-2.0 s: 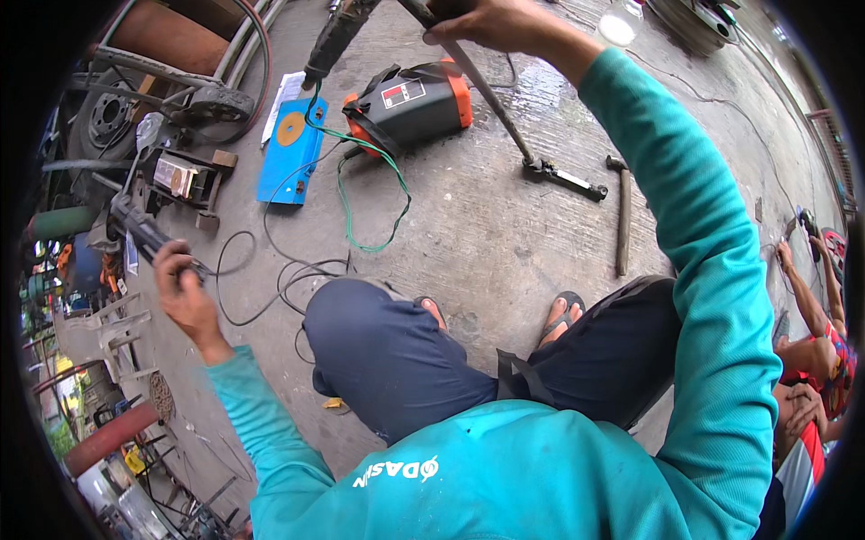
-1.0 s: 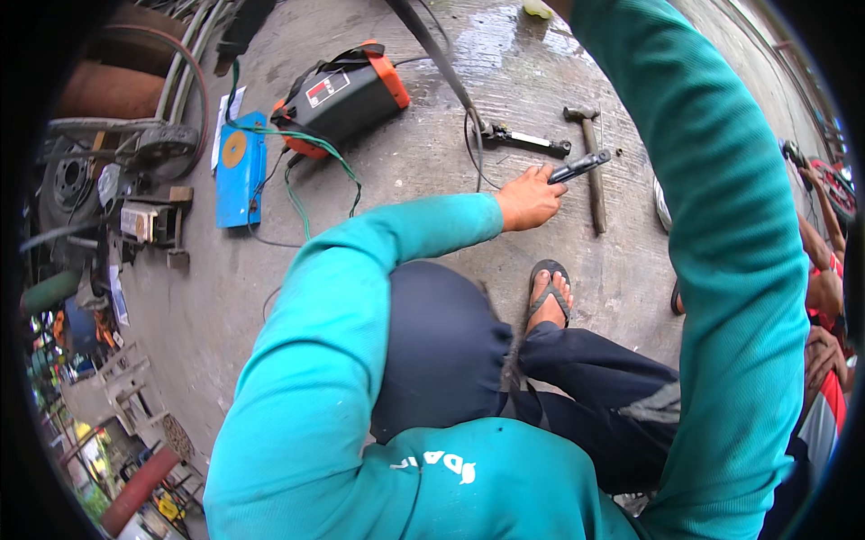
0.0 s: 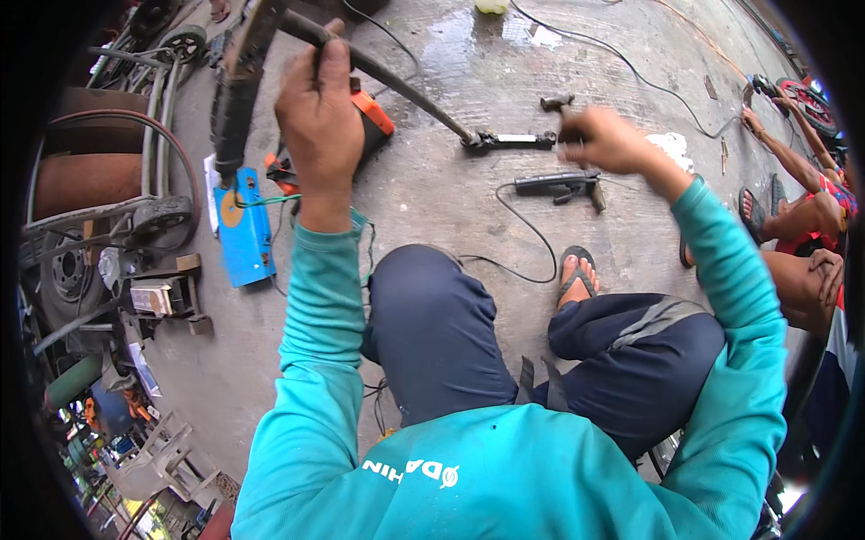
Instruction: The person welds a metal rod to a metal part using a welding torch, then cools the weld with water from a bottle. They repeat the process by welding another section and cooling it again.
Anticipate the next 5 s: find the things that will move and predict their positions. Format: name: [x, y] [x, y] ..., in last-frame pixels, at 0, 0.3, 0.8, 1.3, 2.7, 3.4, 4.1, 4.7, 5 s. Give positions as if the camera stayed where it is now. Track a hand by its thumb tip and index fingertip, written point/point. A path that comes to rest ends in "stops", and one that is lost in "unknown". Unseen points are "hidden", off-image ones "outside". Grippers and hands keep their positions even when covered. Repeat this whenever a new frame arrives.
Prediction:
long metal rod with universal joint: [399, 85] [385, 85] [396, 119] [382, 166] [354, 194] [361, 196] [362, 196] [364, 206] [363, 204]
black welding electrode holder: [556, 184] [554, 180] [601, 168] [590, 169] [513, 140] [519, 144] [515, 140] stops
left hand: [343, 51]/[335, 32] [322, 57]/[326, 40] [292, 100]/[301, 89] [267, 195]/[286, 181] [266, 247]/[272, 228] [266, 254]/[272, 236] [265, 257]/[271, 241] [268, 273]/[275, 259] [270, 269]/[275, 254]
right hand: [566, 157]/[565, 138] [529, 187]/[541, 175] [592, 191]/[602, 170] [603, 201]/[602, 172] [542, 163]/[523, 129] stops

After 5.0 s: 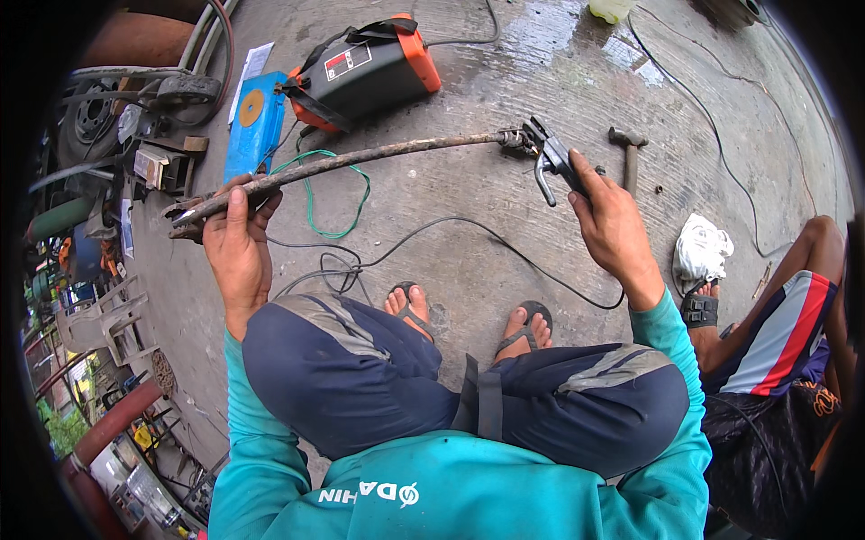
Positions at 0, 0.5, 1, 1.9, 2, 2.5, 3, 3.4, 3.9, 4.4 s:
left hand: [232, 192]/[247, 177] [234, 194]/[247, 179] [234, 200]/[247, 183] [237, 210]/[249, 196] stops

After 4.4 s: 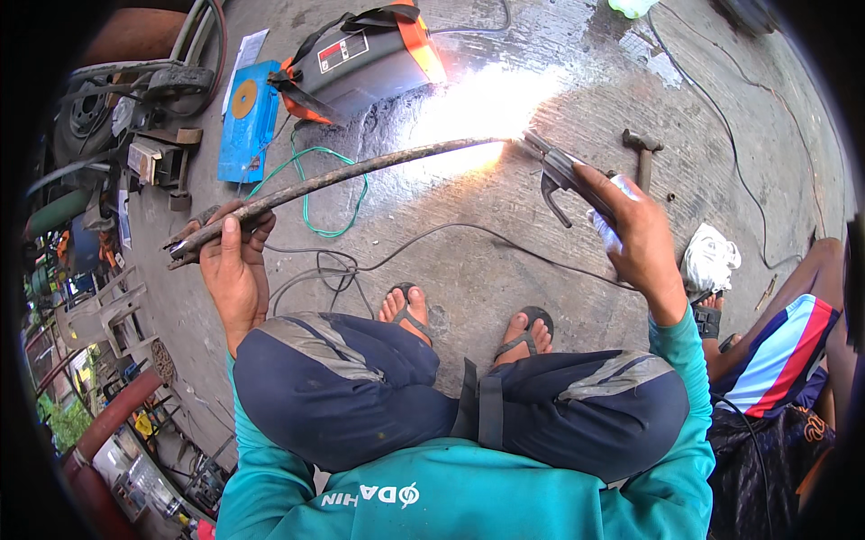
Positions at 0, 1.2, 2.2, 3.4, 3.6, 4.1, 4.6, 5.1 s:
black welding electrode holder: [564, 171] [577, 152] [582, 159] [573, 159] [571, 158] stops
right hand: [602, 214]/[596, 165] [599, 200]/[599, 152] [600, 204]/[601, 161] [594, 206]/[591, 159] [593, 205]/[593, 160] stops

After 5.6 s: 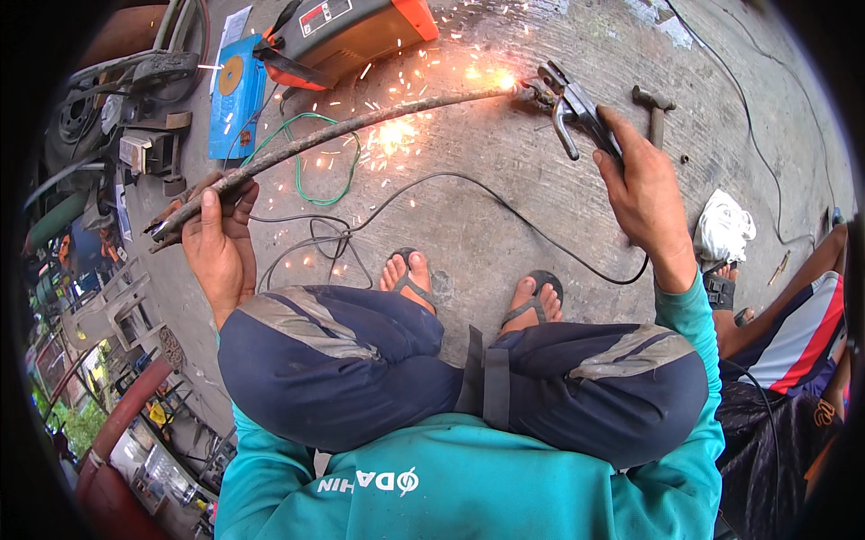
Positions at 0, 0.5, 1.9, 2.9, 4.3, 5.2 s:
long metal rod with universal joint: [343, 127] [344, 127] [344, 126] hidden [343, 108] [343, 103]
black welding electrode holder: [578, 107] [576, 107] [574, 107] [570, 109] [581, 127] [575, 123]
right hand: [604, 154]/[604, 110] [600, 154]/[599, 113] [597, 153]/[598, 110] [593, 153]/[594, 112] [589, 172]/[600, 136] [586, 168]/[595, 126]

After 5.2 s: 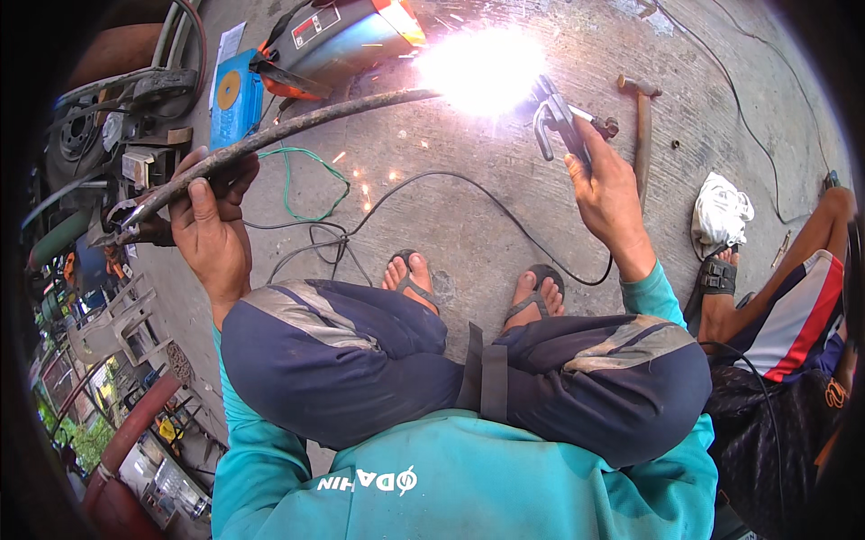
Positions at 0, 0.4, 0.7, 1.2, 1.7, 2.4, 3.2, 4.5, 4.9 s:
long metal rod with universal joint: [338, 109] [337, 110] [337, 107] [336, 103] [355, 46] [353, 102] [327, 115] [335, 117] [336, 111]
black welding electrode holder: [561, 116] [561, 115] [561, 117] [558, 116] [606, 116] [566, 134] [546, 124] stops
right hand: [575, 159]/[580, 117] [574, 156]/[580, 117] [571, 155]/[577, 117] [567, 154]/[573, 114] [601, 159]/[613, 137] [570, 176]/[588, 148] [557, 167]/[567, 130] [554, 171]/[559, 133] [553, 164]/[559, 128]

